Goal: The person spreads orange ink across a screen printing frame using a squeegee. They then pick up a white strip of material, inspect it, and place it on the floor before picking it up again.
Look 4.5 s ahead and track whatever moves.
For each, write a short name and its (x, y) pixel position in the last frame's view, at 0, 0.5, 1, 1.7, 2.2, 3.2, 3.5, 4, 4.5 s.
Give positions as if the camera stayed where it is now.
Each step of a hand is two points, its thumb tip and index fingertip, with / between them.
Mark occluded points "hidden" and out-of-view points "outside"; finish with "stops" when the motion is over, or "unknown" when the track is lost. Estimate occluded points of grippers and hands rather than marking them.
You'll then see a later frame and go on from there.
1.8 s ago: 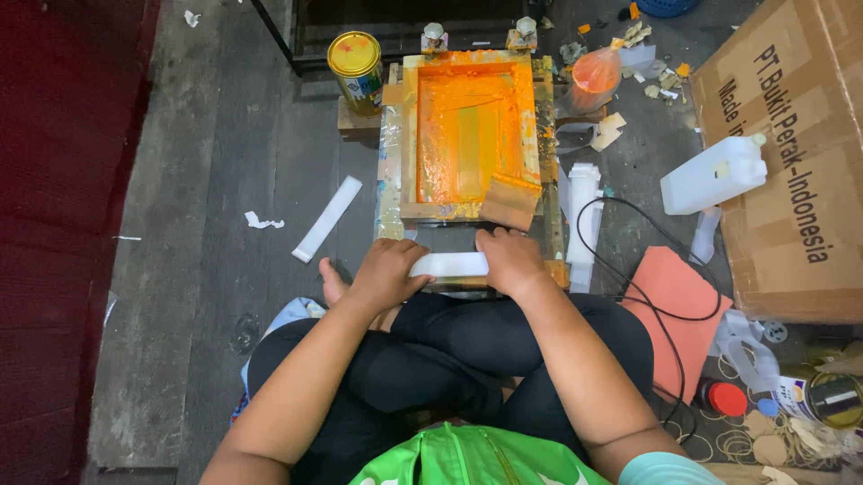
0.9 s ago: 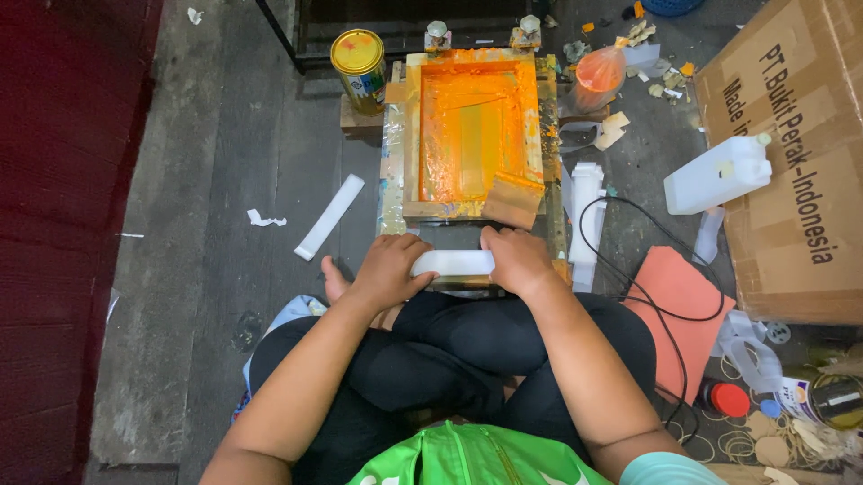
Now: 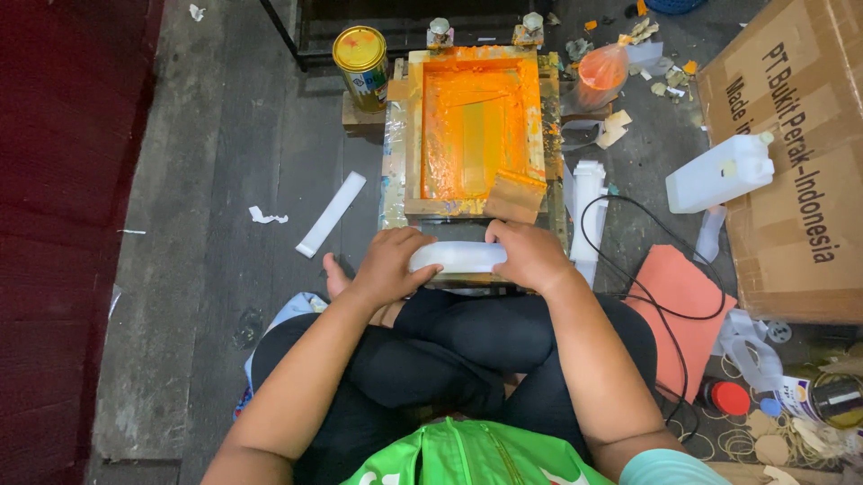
translucent white strip: (457, 253) (458, 243) (460, 239) (470, 236) (480, 227) (471, 216) (473, 215) (498, 232) (507, 241)
left hand: (437, 269)/(435, 240) (433, 258)/(424, 223) (405, 240)/(394, 213) (402, 243)/(400, 233) (419, 228)/(415, 219) (405, 218)/(404, 204) (403, 218)/(402, 201) (429, 232)/(425, 216) (440, 236)/(437, 230)
right hand: (494, 266)/(494, 244) (496, 257)/(491, 229) (501, 253)/(492, 225) (511, 242)/(513, 193) (521, 232)/(512, 194) (546, 197)/(524, 185) (520, 204)/(500, 188) (455, 228)/(449, 203) (453, 227)/(440, 216)

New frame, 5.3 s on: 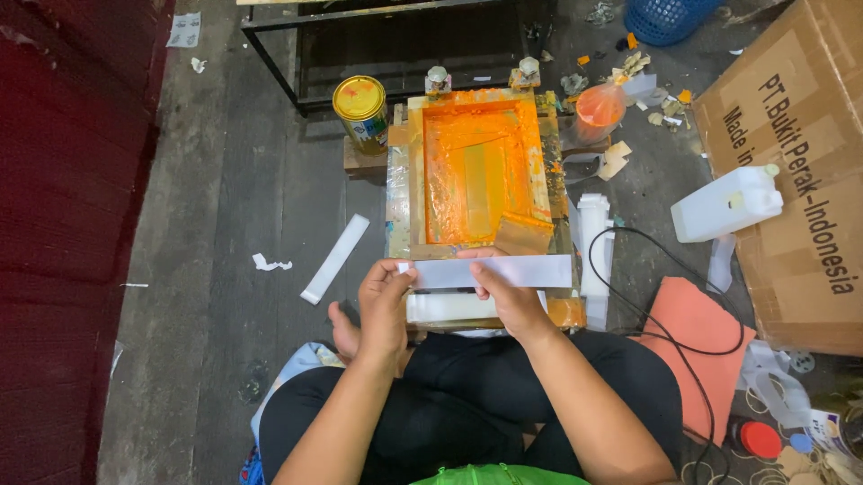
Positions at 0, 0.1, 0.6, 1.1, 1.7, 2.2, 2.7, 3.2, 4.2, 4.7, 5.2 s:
translucent white strip: (485, 272) (480, 272) (461, 268) (442, 260) (434, 253) (431, 249) (430, 250) (428, 245) (391, 276) (384, 282) (382, 282)
left hand: (414, 272)/(410, 265) (408, 270)/(405, 265) (392, 263)/(389, 259) (374, 257)/(374, 253) (365, 249)/(359, 243) (362, 247)/(356, 242) (361, 246)/(357, 247) (342, 249)/(360, 234) (444, 273)/(448, 243) (447, 269)/(459, 246) (449, 272)/(457, 248)
right hand: (475, 263)/(462, 251) (474, 263)/(463, 251) (479, 260)/(469, 248) (489, 251)/(481, 238) (496, 248)/(485, 234) (504, 245)/(494, 231) (504, 245)/(502, 232) (506, 244)/(503, 233) (463, 272)/(460, 263) (457, 279)/(452, 268) (456, 279)/(452, 269)

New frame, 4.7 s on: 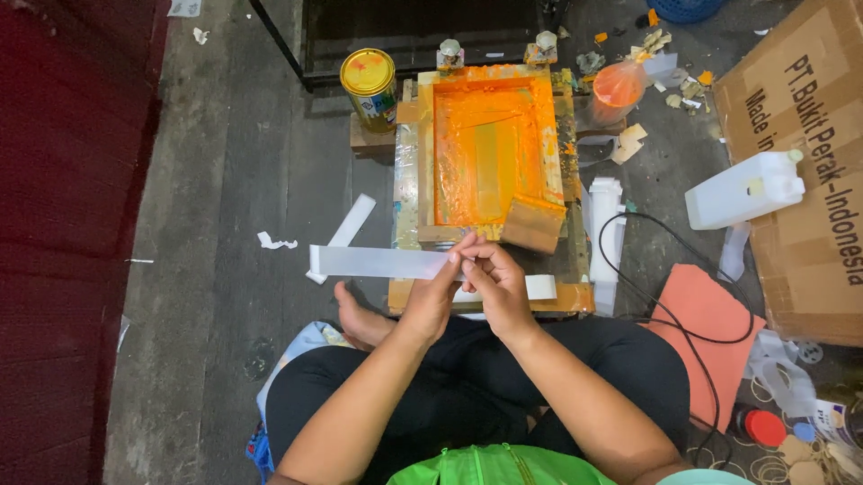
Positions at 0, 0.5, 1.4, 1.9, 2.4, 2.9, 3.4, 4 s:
translucent white strip: (391, 264) (390, 264) (402, 263) (416, 254) (428, 246) (441, 238) (449, 233) (453, 232)
left hand: (457, 252)/(469, 229) (458, 255)/(467, 230) (449, 248)/(464, 230) (432, 239)/(452, 224) (410, 232)/(429, 216) (386, 224)/(405, 208) (384, 221)/(398, 207) (396, 227)/(389, 226)
right hand: (466, 263)/(460, 251) (464, 263)/(460, 252) (476, 256)/(473, 244) (490, 247)/(489, 237) (501, 241)/(500, 232) (516, 233)/(517, 222) (527, 228)/(527, 220) (527, 227)/(528, 219)

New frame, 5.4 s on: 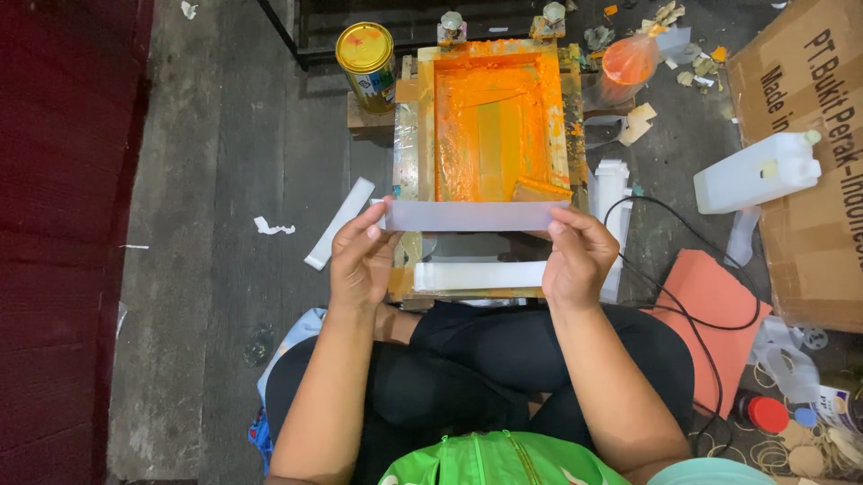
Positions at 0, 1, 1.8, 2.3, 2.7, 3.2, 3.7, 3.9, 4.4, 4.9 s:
translucent white strip: (475, 216) (481, 218) (512, 241) (523, 239) (509, 237) (491, 234) (458, 228) (447, 224) (435, 221) (434, 220)
left hand: (377, 233)/(376, 205) (407, 222)/(396, 213) (466, 249)/(454, 243) (461, 249)/(451, 245) (442, 238)/(432, 234) (418, 230)/(407, 224) (390, 221)/(381, 215) (379, 217)/(368, 213) (368, 214)/(342, 208) (362, 207)/(358, 198)
right hand: (555, 226)/(557, 209) (494, 234)/(490, 196) (472, 250)/(455, 227) (483, 240)/(467, 223) (490, 235)/(475, 219) (497, 232)/(483, 218) (502, 227)/(490, 214) (504, 227)/(491, 211) (502, 226)/(500, 209) (509, 225)/(501, 212)

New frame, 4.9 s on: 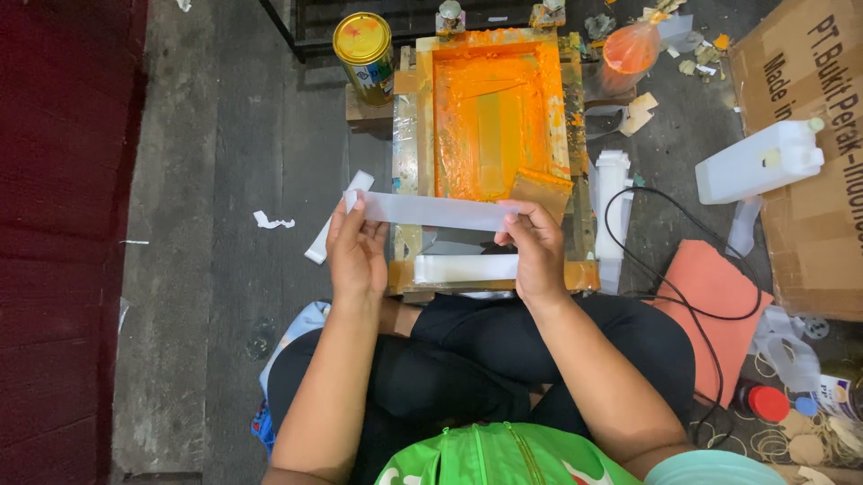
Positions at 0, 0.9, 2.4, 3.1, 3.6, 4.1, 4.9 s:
translucent white strip: (433, 212) (400, 235) (426, 234) (442, 222) (455, 214) (465, 212) (471, 220)
left hand: (360, 199)/(356, 191) (452, 236)/(460, 202) (438, 223)/(449, 205) (409, 214)/(423, 195) (389, 207)/(404, 187) (411, 208)/(412, 197) (420, 206)/(420, 200)
right hand: (509, 216)/(502, 203) (478, 235)/(472, 220) (490, 229)/(485, 217) (517, 214)/(513, 204) (537, 206)/(532, 195) (545, 205)/(537, 193) (468, 232)/(467, 239)

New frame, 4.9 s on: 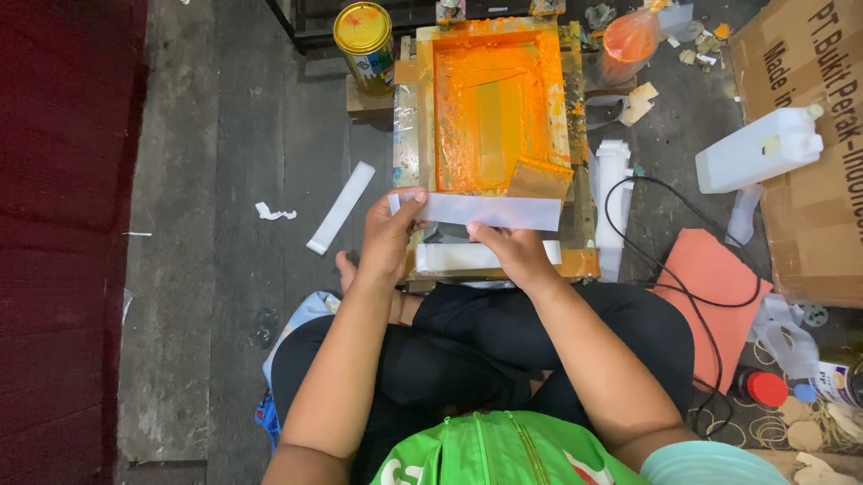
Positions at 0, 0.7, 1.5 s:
translucent white strip: (475, 210) (478, 167) (482, 215)
left hand: (424, 196)/(423, 191) (467, 230)/(464, 221) (460, 251)/(462, 240)
right hand: (472, 222)/(472, 229) (488, 172)/(495, 178) (527, 227)/(524, 154)

